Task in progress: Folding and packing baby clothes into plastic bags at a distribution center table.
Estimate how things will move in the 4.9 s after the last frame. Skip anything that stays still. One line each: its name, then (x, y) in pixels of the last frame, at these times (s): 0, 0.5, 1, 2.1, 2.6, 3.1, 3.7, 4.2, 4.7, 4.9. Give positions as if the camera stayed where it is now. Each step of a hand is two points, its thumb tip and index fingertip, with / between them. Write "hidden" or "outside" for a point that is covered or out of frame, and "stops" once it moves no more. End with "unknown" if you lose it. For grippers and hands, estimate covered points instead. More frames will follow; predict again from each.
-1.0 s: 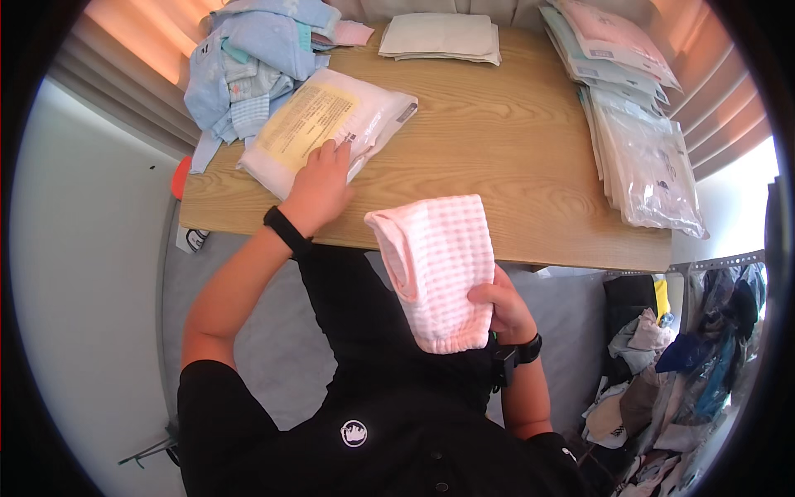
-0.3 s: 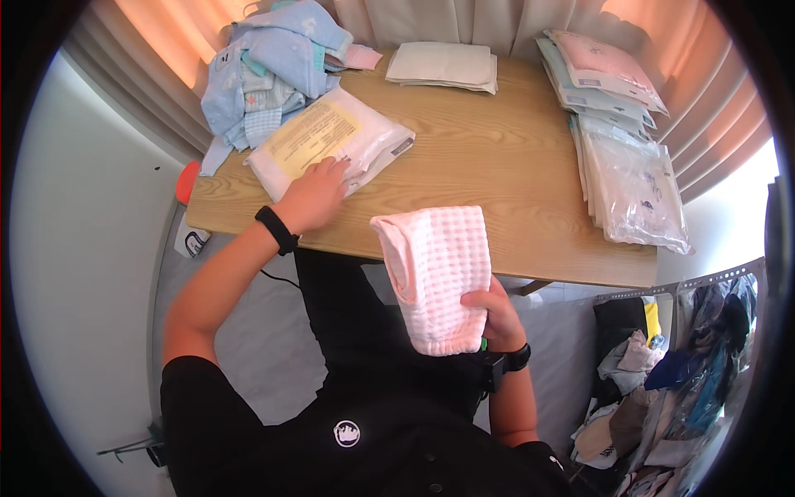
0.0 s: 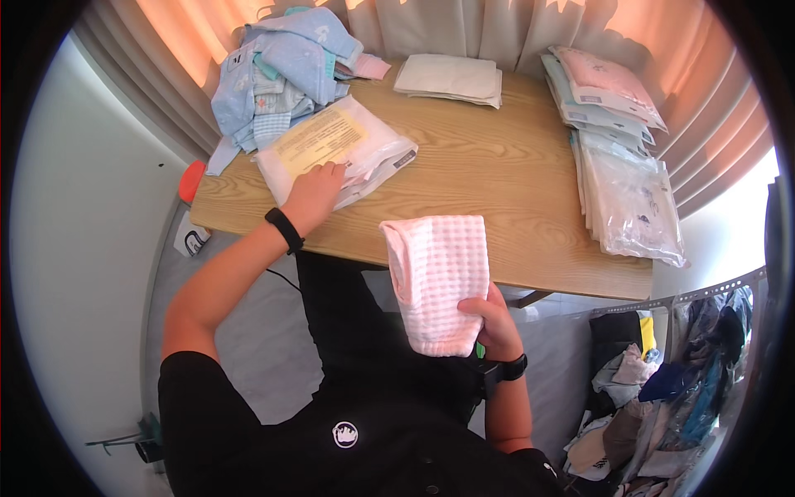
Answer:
folded pink checkered baby garment: (440, 283) (384, 232) (402, 250) (415, 239) (406, 227) hidden hidden hidden hidden hidden
plastic bag with yellow label: (335, 152) (406, 145) (391, 186) (380, 206) (383, 195) (389, 196) (400, 201) stops
left hand: (336, 184)/(341, 172) (357, 158)/(357, 148) (372, 219)/(385, 195) (391, 281)/(376, 233) (408, 250)/(409, 223) (396, 258)/(401, 223) (431, 237)/(428, 224) (425, 228)/(421, 216) (396, 218)/(397, 211) (394, 223)/(394, 215)
right hand: (465, 300)/(456, 266) (423, 231)/(418, 205) (430, 226)/(417, 216) (465, 206)/(424, 197) (448, 197)/(414, 190) (456, 186)/(438, 178) (457, 199)/(441, 188) (445, 223)/(442, 211) (422, 242)/(431, 224) (416, 245)/(422, 229)

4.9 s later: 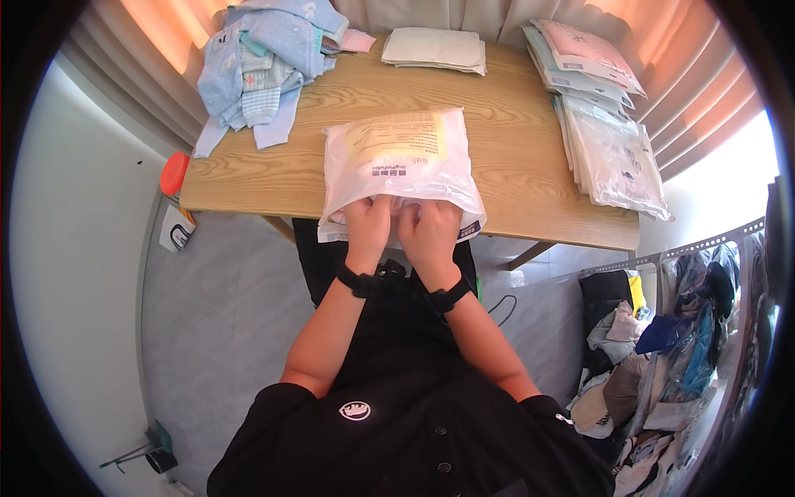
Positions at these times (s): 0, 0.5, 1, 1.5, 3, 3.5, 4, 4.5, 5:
folded pink checkered baby garment: hidden hidden (370, 189) (425, 202) hidden (373, 183) (409, 186) hidden hidden
plastic bag with yellow label: (400, 164) (397, 165) (396, 162) (394, 165) (402, 181) (394, 186) (409, 177) (397, 184) (562, 65)
left hand: (395, 184)/(394, 176) (392, 178)/(388, 167) (381, 215)/(378, 188) (370, 185)/(387, 157) (371, 214)/(380, 178) (355, 178)/(361, 148) (356, 176)/(367, 153) (336, 232)/(357, 215) (401, 103)/(397, 78)
right hand: (417, 204)/(422, 188) (406, 196)/(406, 185) (382, 174)/(384, 165) (358, 188)/(362, 160) (372, 199)/(371, 176) (379, 218)/(373, 198) (468, 185)/(463, 164) (443, 244)/(429, 211) (623, 108)/(616, 107)

